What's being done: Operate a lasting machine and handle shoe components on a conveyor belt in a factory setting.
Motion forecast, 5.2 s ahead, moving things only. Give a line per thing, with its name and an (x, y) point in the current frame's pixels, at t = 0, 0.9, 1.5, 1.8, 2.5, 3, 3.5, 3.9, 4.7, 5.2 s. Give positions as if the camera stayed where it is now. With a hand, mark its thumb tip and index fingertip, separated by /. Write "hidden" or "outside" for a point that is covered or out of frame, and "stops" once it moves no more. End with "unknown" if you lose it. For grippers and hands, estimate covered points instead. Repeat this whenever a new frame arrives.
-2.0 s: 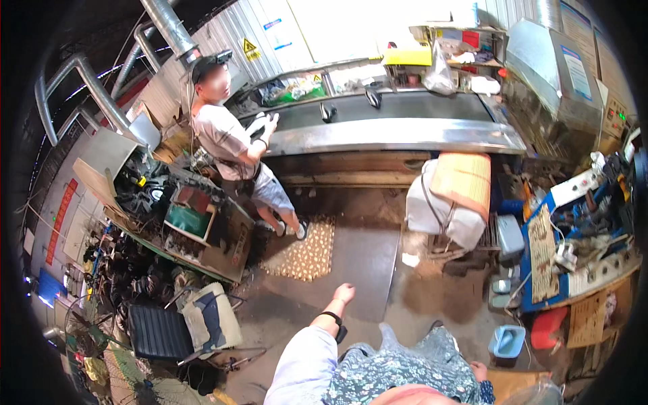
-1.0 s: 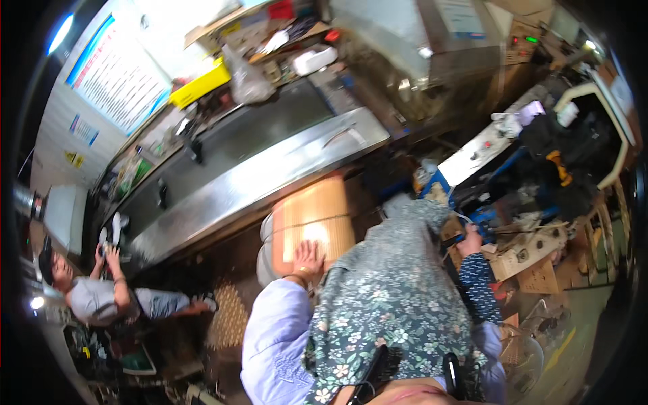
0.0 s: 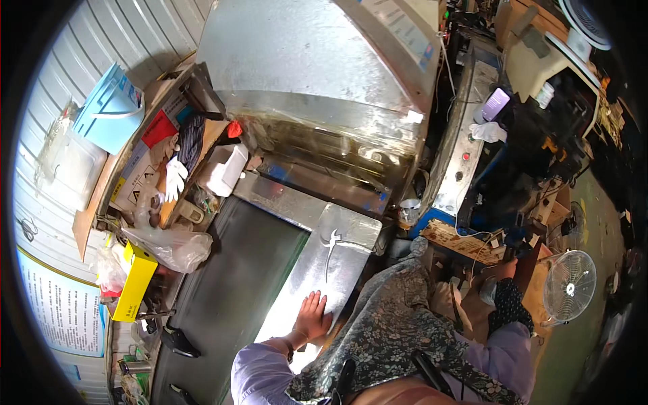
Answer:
black shoe with white insole: (180, 342) (180, 342) (180, 342) (180, 342) (179, 327) (200, 325) (237, 354) stops
left hand: (329, 317)/(324, 298) (329, 322)/(325, 304) (331, 309)/(327, 293) (263, 314)/(256, 308) (194, 331)/(191, 334) (216, 339)/(209, 341) (264, 371)/(246, 373) stops
right hand: (498, 262)/(512, 257) (507, 268)/(515, 262) (476, 237)/(485, 230) (492, 249)/(501, 241) (488, 299)/(493, 296) (432, 287)/(438, 286) (420, 280)/(426, 274) (417, 274)/(416, 266) (407, 286)/(412, 275) (410, 284)/(413, 273)

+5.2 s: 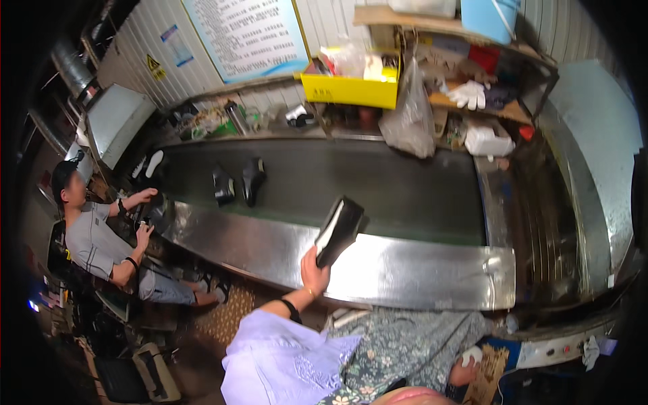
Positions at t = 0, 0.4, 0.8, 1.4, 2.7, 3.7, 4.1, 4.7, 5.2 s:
black shoe with white insole: (339, 231) (339, 229) (338, 230) (339, 234) outside (508, 346) (506, 334) (508, 339) (499, 342)
left hand: (324, 265)/(314, 247) (326, 265)/(316, 248) (325, 266)/(316, 247) (321, 264)/(312, 243) (496, 374)/(496, 372) (497, 336)/(513, 324) (494, 330)/(506, 316) stops
right hand: (462, 360)/(473, 357) (465, 360)/(474, 358) (464, 361)/(474, 358) (442, 355)/(445, 353) (483, 397)/(496, 393) (487, 353)/(488, 348) (491, 348)/(477, 341) (486, 357)/(471, 357) (489, 340)/(483, 339)

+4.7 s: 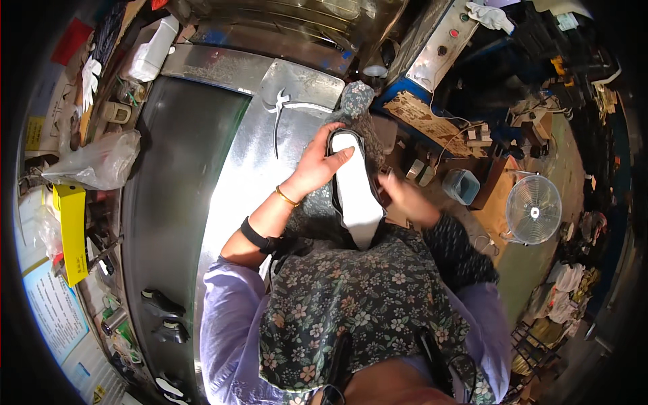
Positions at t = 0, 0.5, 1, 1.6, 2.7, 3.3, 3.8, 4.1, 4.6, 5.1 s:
black shoe with white insole: (355, 188) (353, 194) (347, 187) (345, 190) (315, 193) (320, 179) (304, 210) (290, 216) (277, 215) (280, 216)
left hand: (352, 151)/(344, 127) (351, 150)/(343, 125) (324, 148)/(321, 147) (311, 158)/(321, 149) (268, 148)/(295, 146) (274, 147)/(295, 141) (243, 223)/(229, 217) (247, 240)/(226, 245) unknown
right hand: (382, 172)/(374, 180) (359, 165)/(358, 161) (355, 171)/(362, 148) (355, 174)/(364, 145) (348, 191)/(335, 193) (339, 220)/(340, 176) (338, 196)/(326, 169) (338, 191)/(319, 164) (336, 192)/(320, 163) (336, 198)/(329, 158)

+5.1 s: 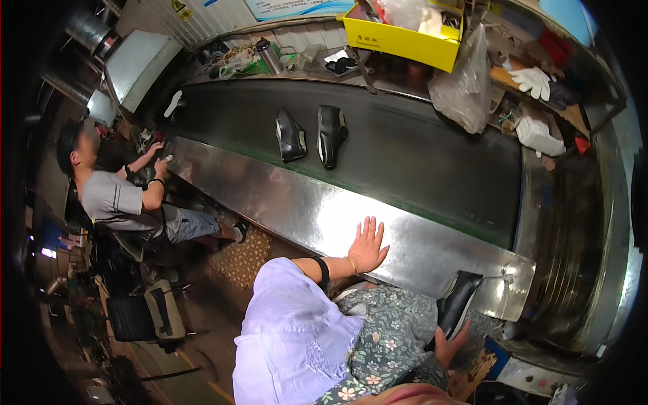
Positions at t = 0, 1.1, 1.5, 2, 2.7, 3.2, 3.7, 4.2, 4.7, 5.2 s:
black shoe with white insole: (457, 306) outside hidden hidden hidden hidden hidden hidden hidden hidden
black shoe with white insole: (331, 135) (331, 135) (331, 135) (331, 135) (331, 135) (331, 135) (429, 202) outside (463, 385) (455, 359)
left hand: (387, 247)/(380, 224) (387, 230)/(383, 209) (416, 248)/(417, 225) (415, 241)/(416, 218) (403, 250)/(410, 238) (344, 154)/(327, 146) (394, 191)/(398, 191) (496, 340)/(496, 341) (472, 362)/(490, 356) (473, 341)/(482, 332)
right hand: (439, 330)/(470, 318) outside unknown

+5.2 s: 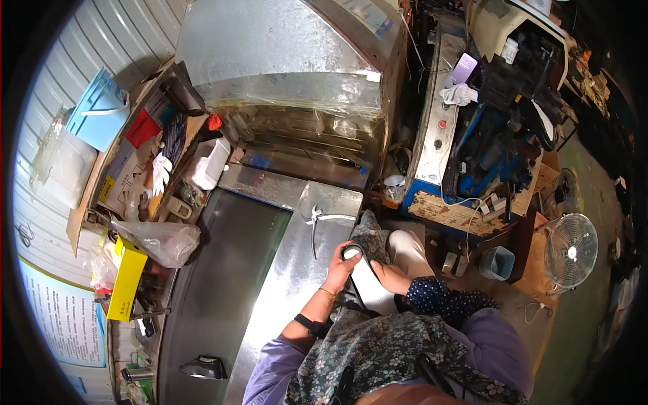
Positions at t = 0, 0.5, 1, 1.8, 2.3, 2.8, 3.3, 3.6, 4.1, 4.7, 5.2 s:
black shoe with white insole: (539, 124) (539, 124) (539, 124) (539, 124) (520, 152) (369, 295) (352, 186) (348, 163) stops
black shoe with white insole: (367, 280) (373, 271) (362, 271) (298, 262) (309, 265) (309, 271) (306, 261) (311, 269) (518, 148) (536, 139) (531, 129)
left hand: (361, 255)/(355, 244) (360, 240)/(361, 234) (352, 256)/(349, 258) (314, 295)/(290, 277) (345, 271)/(342, 261) (372, 286)/(363, 276) (318, 268)/(292, 256) (301, 258)/(285, 254) (345, 287)/(343, 273) (352, 285)/(350, 276) (336, 289)/(332, 281)
right hand: (370, 268)/(373, 273) (382, 267)/(379, 260) (371, 262)/(378, 255) (490, 165)/(491, 157) (502, 185)/(523, 164) (394, 280)/(383, 267) (359, 201)/(367, 194) (325, 267)/(323, 252) (505, 178)/(517, 151) (515, 161)/(524, 139) (520, 147)/(527, 128)

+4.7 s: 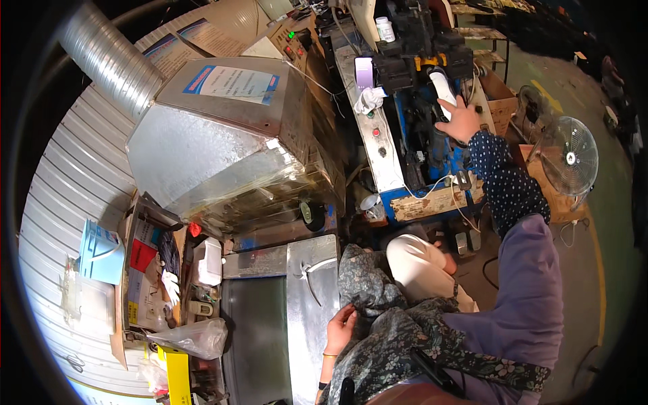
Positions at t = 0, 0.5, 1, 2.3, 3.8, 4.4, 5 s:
black shoe with white insole: (440, 96) (433, 90) (440, 69) (442, 102) stops
black shoe with white insole: outside outside outside (345, 316) (345, 305) (340, 293) (342, 297)
left hand: (355, 314)/(351, 307) (342, 323)/(338, 317) outside (340, 270)/(353, 268) (355, 282)/(345, 273) (333, 278)/(343, 269) (364, 298)/(341, 295)
right hand: (443, 127)/(441, 101) (442, 110)/(439, 88) (446, 80)/(437, 75) (347, 287)/(346, 283) (372, 285)/(383, 288) (370, 278)/(373, 281) (373, 287)/(374, 277)

